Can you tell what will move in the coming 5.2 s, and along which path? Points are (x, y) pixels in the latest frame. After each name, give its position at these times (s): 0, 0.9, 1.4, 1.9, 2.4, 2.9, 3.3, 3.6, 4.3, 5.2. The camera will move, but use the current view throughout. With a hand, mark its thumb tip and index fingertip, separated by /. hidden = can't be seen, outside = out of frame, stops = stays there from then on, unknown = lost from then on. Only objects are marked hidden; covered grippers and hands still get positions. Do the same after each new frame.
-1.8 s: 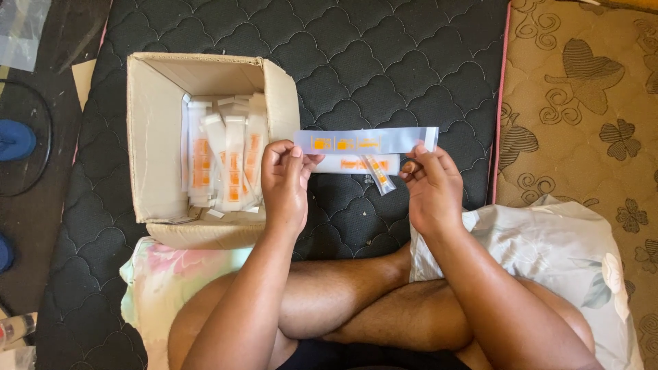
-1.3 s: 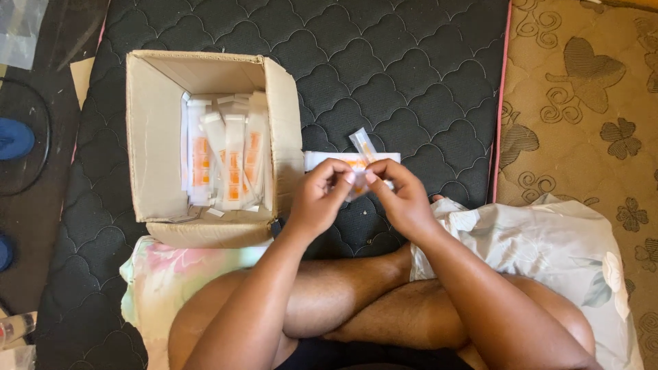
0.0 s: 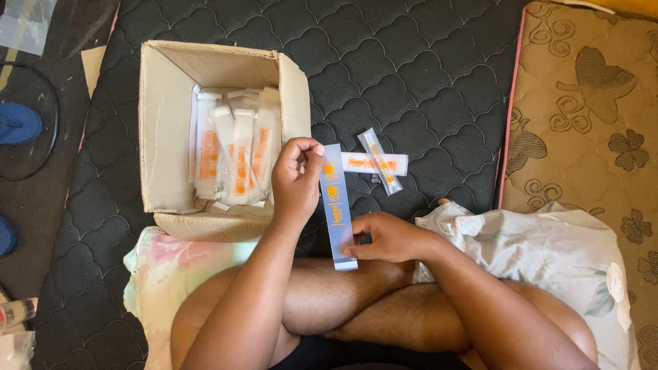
translucent plastic sleeve with orange print: (337, 208) (409, 163) (396, 158) (388, 145) (385, 144) (392, 147) (387, 166) (396, 165) (373, 151) (351, 163)
left hand: (318, 147)/(319, 148) (370, 178)/(363, 161) (341, 161)/(340, 154) (323, 153)/(323, 149) (321, 150)/(322, 148) (336, 161)/(332, 159) (361, 191)/(362, 155) (366, 184)/(361, 174) (318, 159)/(314, 155) (322, 155)/(323, 151)
right hand: (345, 256)/(342, 253) (381, 172)/(383, 187) (390, 164)/(388, 171) (449, 153)/(446, 150) (453, 151)/(445, 147) (418, 158)/(402, 151) (375, 177)/(374, 177) (375, 177)/(377, 176) (412, 157)/(416, 160) (403, 166)/(412, 146)

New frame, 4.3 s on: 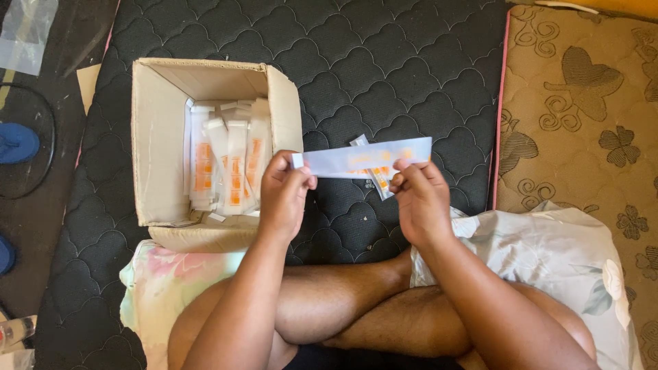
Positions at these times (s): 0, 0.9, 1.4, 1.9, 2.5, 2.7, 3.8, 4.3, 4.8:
translucent plastic sleeve with orange print: (363, 158) (342, 171) (350, 193) (321, 197) (312, 195) (312, 196) (384, 173) (370, 154) (368, 152)
left hand: (309, 168)/(304, 164) (313, 164)/(313, 160) (345, 177)/(346, 175) (301, 153)/(303, 155) (288, 148)/(289, 151) (290, 149)/(291, 150) (348, 181)/(346, 191) (304, 168)/(303, 176) (301, 165)/(301, 172)
right hand: (401, 163)/(406, 165) (393, 172)/(401, 152) (352, 193)/(353, 193) (340, 224)/(338, 220) (338, 247)/(334, 240) (337, 249)/(334, 242) (367, 184)/(368, 198) (406, 163)/(397, 165) (418, 158)/(408, 161)

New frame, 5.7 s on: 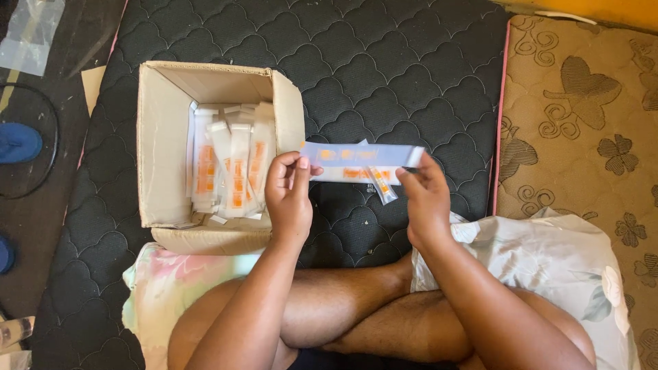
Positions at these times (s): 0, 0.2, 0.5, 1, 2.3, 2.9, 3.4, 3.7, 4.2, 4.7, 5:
translucent plastic sleeve with orange print: (363, 155) (344, 175) (361, 197) (343, 207) (327, 214) (376, 176) (377, 165) (373, 155) (371, 150) (383, 153) (388, 186)
left hand: (302, 160)/(304, 159) (325, 168)/(333, 170) (356, 185)/(357, 193) (325, 167)/(333, 172) (306, 154)/(311, 155) (356, 187)/(356, 174) (334, 174)/(335, 166) (314, 165)/(317, 157) (306, 158)/(312, 154) (325, 169)/(334, 167) (341, 190)/(354, 175)
right hand: (396, 168)/(408, 153) (388, 175)/(386, 159) (370, 188)/(363, 198) (348, 209)/(350, 216) (340, 264)/(336, 262) (363, 187)/(365, 205) (385, 175)/(384, 181) (422, 160)/(423, 164) (437, 153)/(429, 157) (423, 166)/(385, 170) (362, 187)/(356, 184)

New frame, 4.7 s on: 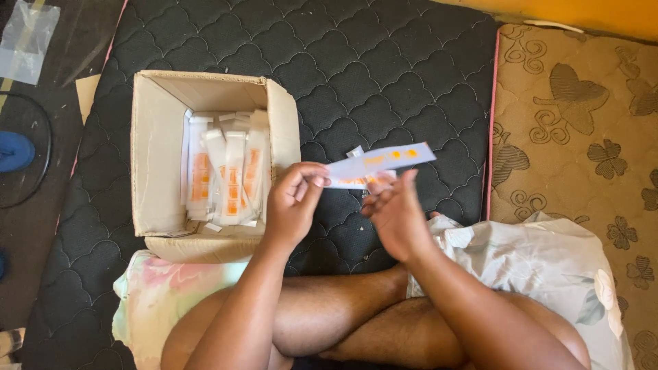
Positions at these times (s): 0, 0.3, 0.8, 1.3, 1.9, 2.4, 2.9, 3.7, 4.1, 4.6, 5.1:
translucent plastic sleeve with orange print: (376, 160) (382, 193) (384, 182) (365, 171) (352, 164) (352, 204) (341, 202) (304, 200) (337, 192) (378, 175) (364, 156)
left hand: (320, 176)/(328, 174) (336, 197)/(348, 182) (333, 184)/(332, 183) (306, 172)/(307, 168) (289, 167)/(289, 165) (348, 192)/(350, 181) (333, 180)/(333, 189) (281, 154)/(287, 158) (297, 158)/(313, 142) (346, 189)/(347, 200) (299, 172)/(298, 179)
right hand: (417, 172)/(379, 177) (356, 193)/(351, 191) (368, 187)/(369, 186) (384, 175)/(385, 176) (418, 166)/(412, 163) (354, 201)/(356, 200) (344, 201)/(343, 204) (331, 256)/(326, 245) (331, 240)/(326, 240) (364, 191)/(358, 201) (422, 160)/(414, 165)

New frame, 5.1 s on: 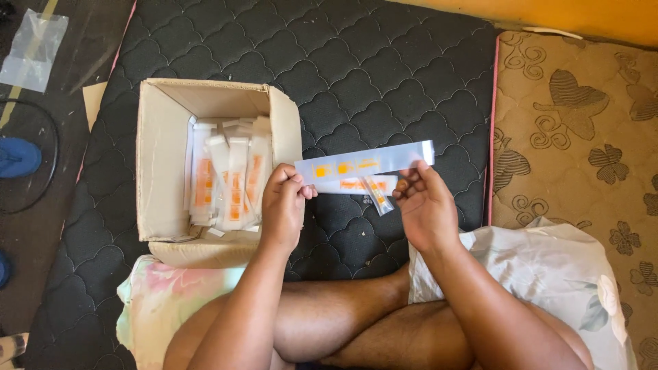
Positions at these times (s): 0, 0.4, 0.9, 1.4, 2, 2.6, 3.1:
translucent plastic sleeve with orange print: (365, 162) (366, 162) (365, 161) (361, 160) (351, 207) (333, 219) (321, 225)
left hand: (301, 177)/(300, 184) (301, 175)/(301, 181) (297, 174)/(298, 175) (294, 170)/(292, 169) (343, 191)/(345, 191) (320, 178)/(322, 180) (302, 169)/(305, 172)
right hand: (422, 166)/(414, 171) (423, 165)/(416, 170) (422, 166)/(413, 171) (418, 168)/(410, 173) (362, 200)/(358, 196) (338, 229)/(340, 227) (333, 271)/(332, 267)

